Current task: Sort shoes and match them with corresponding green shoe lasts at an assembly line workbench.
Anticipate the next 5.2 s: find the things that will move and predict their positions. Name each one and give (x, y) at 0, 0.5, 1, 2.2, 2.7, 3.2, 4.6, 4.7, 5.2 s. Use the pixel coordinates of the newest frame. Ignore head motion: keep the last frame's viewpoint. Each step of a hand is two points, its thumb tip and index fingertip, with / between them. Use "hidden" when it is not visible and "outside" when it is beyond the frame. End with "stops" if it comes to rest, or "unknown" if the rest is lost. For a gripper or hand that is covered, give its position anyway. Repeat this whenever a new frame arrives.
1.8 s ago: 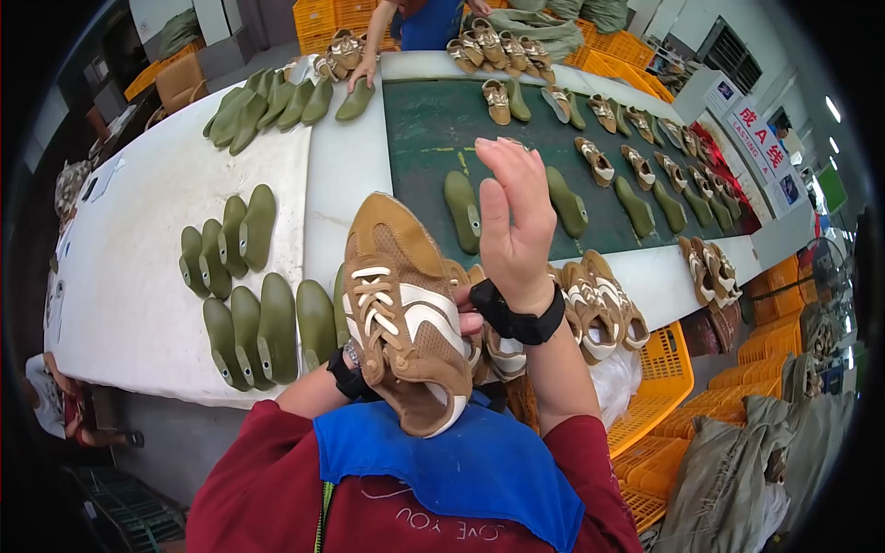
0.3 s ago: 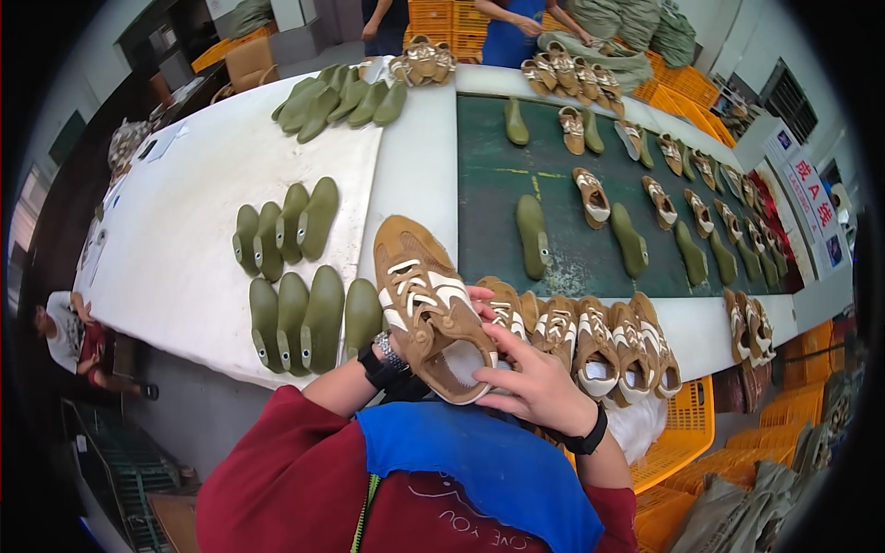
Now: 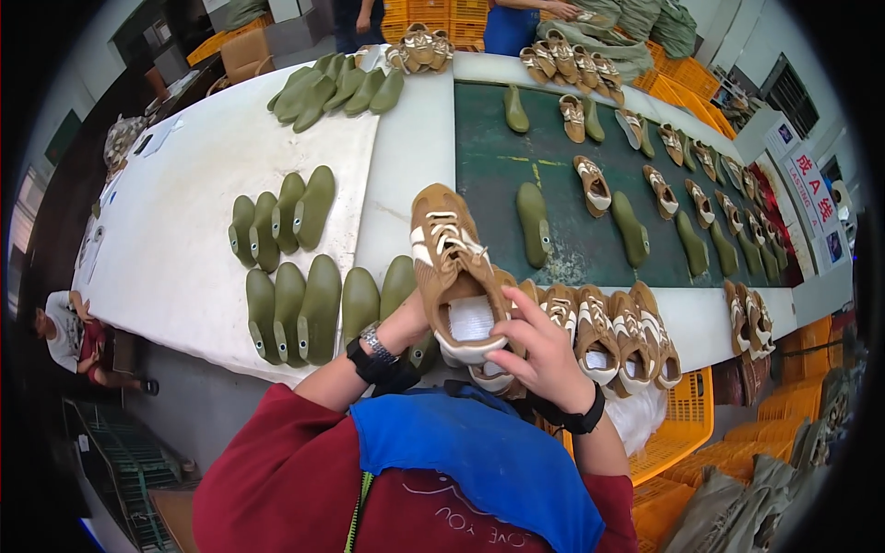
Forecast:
brown and white sneaker: (456, 274) (501, 238) (493, 174) (525, 172) stops
pair of green shoe lasts: (303, 210) (303, 210) (303, 210) (307, 200) (395, 187) (409, 193) stops
pair of green shoe lasts: (254, 231) (254, 231) (254, 231) (254, 231) (254, 231) (257, 225) (348, 192) stops
left hand: (460, 284)/(473, 268) (480, 288)/(481, 263) (491, 195)/(487, 182) (324, 219)/(307, 223) (411, 211)/(393, 213) (275, 230)/(250, 217) (353, 324)/(364, 297) (369, 383)/(386, 356) (389, 485)/(384, 479)
right hand: (490, 357)/(497, 331) (524, 324)/(534, 297) (573, 403)/(578, 390) (515, 393)/(517, 379) (510, 391)/(513, 378) (510, 389)/(512, 376) (538, 477)/(538, 474) (534, 477)/(533, 469) (540, 466)/(541, 462)

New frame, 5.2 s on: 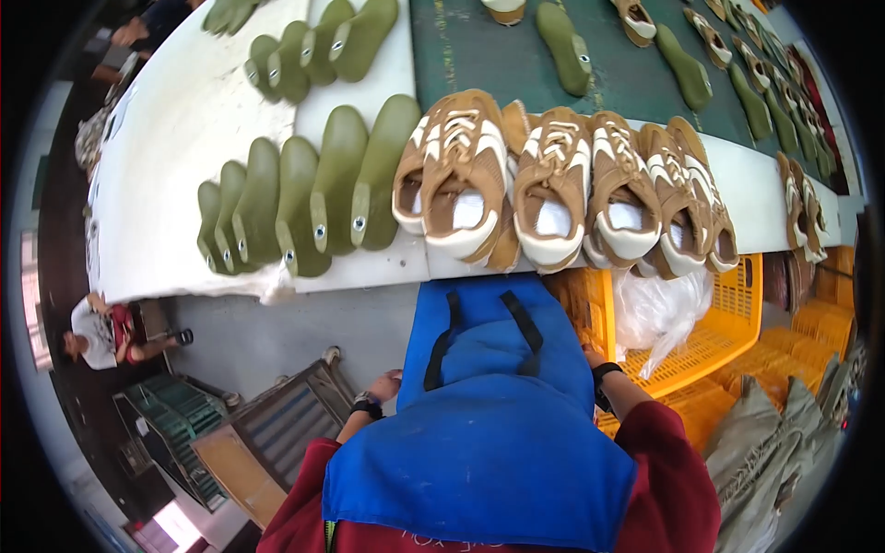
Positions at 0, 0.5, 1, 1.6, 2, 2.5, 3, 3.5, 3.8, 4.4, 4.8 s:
green shoe last: (383, 170) (383, 170) (383, 170) (383, 170) (383, 170) (383, 170) (393, 156) (391, 27) (470, 36) (449, 37) (468, 37)
right hand: (572, 353)/(574, 346) (586, 340)/(589, 335) (580, 331)/(586, 327) (579, 336)/(582, 330) (566, 295)/(570, 289) (606, 303)/(614, 284) (597, 307)/(603, 298) (589, 315)/(594, 303) (585, 318)/(593, 306) (588, 309)/(595, 297) (587, 307)/(596, 294)

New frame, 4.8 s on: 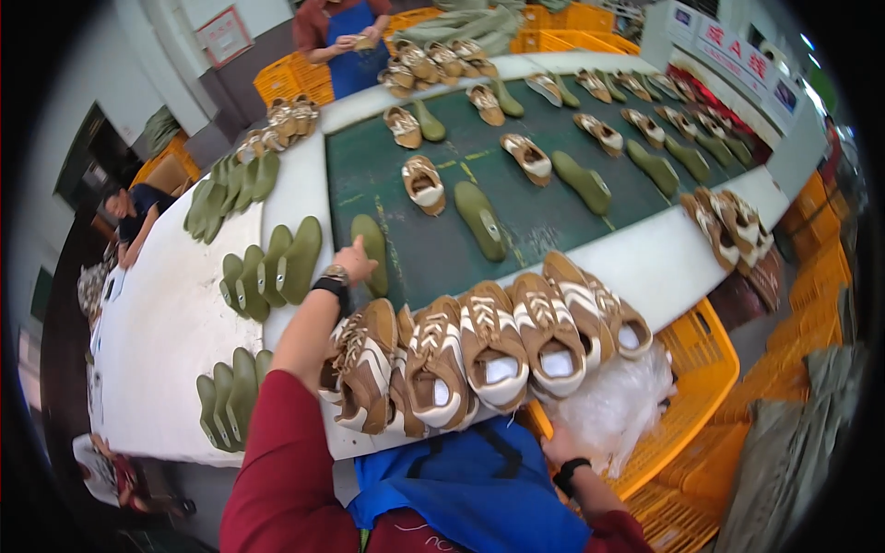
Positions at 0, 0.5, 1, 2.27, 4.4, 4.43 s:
brown and white sneaker: (548, 332) (548, 332) (552, 300) (382, 357) (325, 215) (336, 215)
left hand: (371, 264)/(354, 238) (365, 422)/(363, 383) (360, 434)/(352, 406) (363, 400)/(349, 381) (337, 230)/(325, 224) (345, 228)/(333, 221)
right hand: (540, 437)/(547, 423) (592, 367)/(599, 353) (546, 381)/(559, 364) (395, 392)/(377, 386) (620, 351)/(620, 345) (626, 352)/(625, 346)

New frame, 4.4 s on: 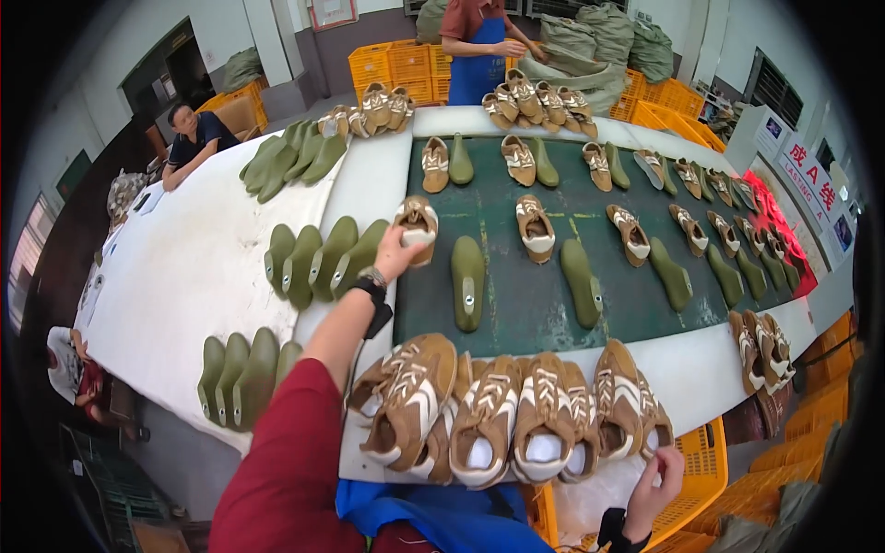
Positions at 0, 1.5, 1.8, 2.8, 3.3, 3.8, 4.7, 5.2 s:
brown and white sneaker: (413, 228) (426, 257) stops
brown and white sneaker: (543, 415) (549, 382) (408, 376) (422, 397) (428, 404) (414, 411) (461, 414) (466, 420)
left hand: (422, 246)/(409, 233) (405, 468)/(403, 425) (404, 433)/(396, 370) (390, 429)/(386, 410) (398, 439)/(414, 421) (381, 443)/(398, 437) outside/(369, 525) outside
right hand: (657, 459)/(658, 454) (526, 468)/(540, 455) (411, 473)/(411, 455) (436, 443)/(411, 422) (438, 443)/(423, 432) (435, 456)/(426, 436) (494, 444)/(485, 426) (491, 440)/(482, 419)

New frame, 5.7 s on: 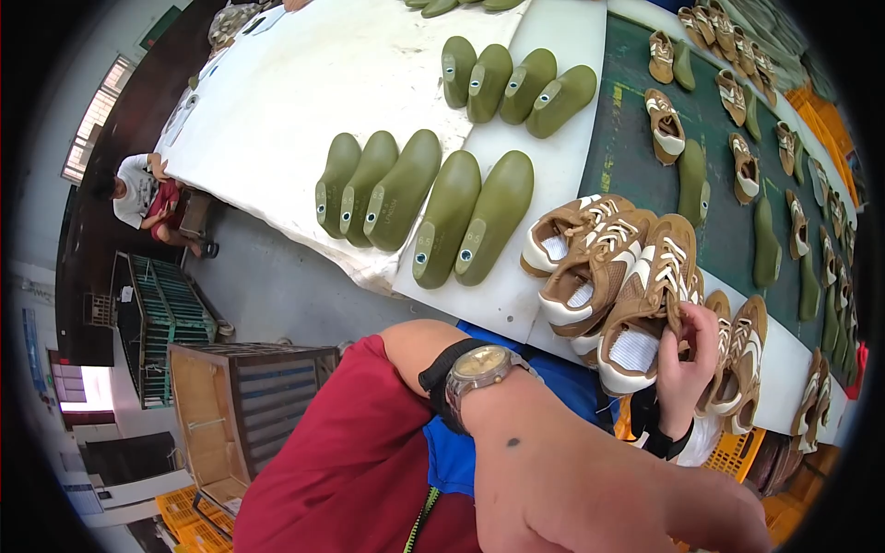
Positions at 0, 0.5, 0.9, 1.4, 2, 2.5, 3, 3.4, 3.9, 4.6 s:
green shoe last: (445, 218) (445, 218) (445, 218) (449, 210) (438, 210) (611, 117) (612, 134) (662, 157) stops
brown and white sneaker: (651, 301) (660, 284) (652, 302) (653, 298) (655, 300) (717, 356) (722, 369) (745, 373) (649, 325) (677, 261)
right hand: (672, 333)/(681, 308) (676, 335)/(688, 311) (675, 338)/(686, 314) (674, 337)/(686, 313) (671, 338)/(684, 317) (717, 398)/(737, 390) (718, 410)/(737, 401) (739, 411)/(758, 404) (663, 355)/(685, 335) (617, 378)/(642, 359)

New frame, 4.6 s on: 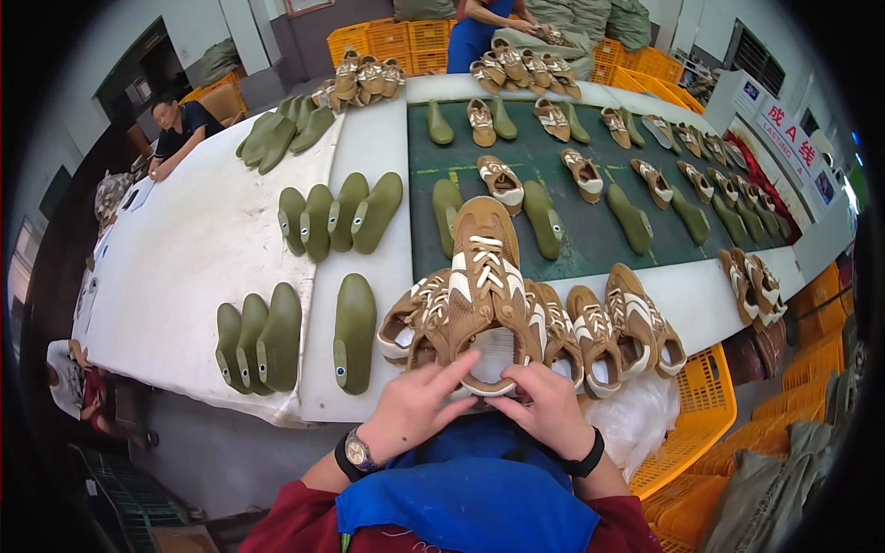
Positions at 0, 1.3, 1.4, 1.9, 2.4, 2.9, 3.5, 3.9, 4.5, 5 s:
brown and white sneaker: (487, 293) (413, 279) (410, 283) (390, 290) (378, 292) (340, 308) (311, 290) (329, 229) (426, 188) (430, 189)
brown and white sneaker: (595, 339) (595, 339) (595, 339) (610, 312) (608, 327) stops
brown and white sneaker: (556, 336) (556, 336) (556, 336) (575, 329) (568, 319) stops
brown and white sneaker: (445, 329) (445, 329) (445, 329) (445, 329) (445, 329) (445, 329) (481, 332) (462, 335) (447, 338) (447, 338)
left hand: (470, 406)/(471, 352) (374, 367)/(359, 346) (374, 367)/(359, 347) (366, 369)/(351, 351) (367, 371)/(351, 352) (362, 378)/(344, 360) (346, 365)/(329, 347) (343, 302)/(330, 284) (419, 230)/(409, 215) (424, 299)/(417, 295)
right hand: (492, 404)/(503, 378) (644, 342)/(659, 311) (596, 346)/(619, 308) (596, 346)/(596, 319) (538, 342)/(503, 324) (527, 356)/(495, 330) (484, 391)/(490, 376) (496, 388)/(477, 356) (633, 384)/(635, 370) (631, 362)/(631, 355)

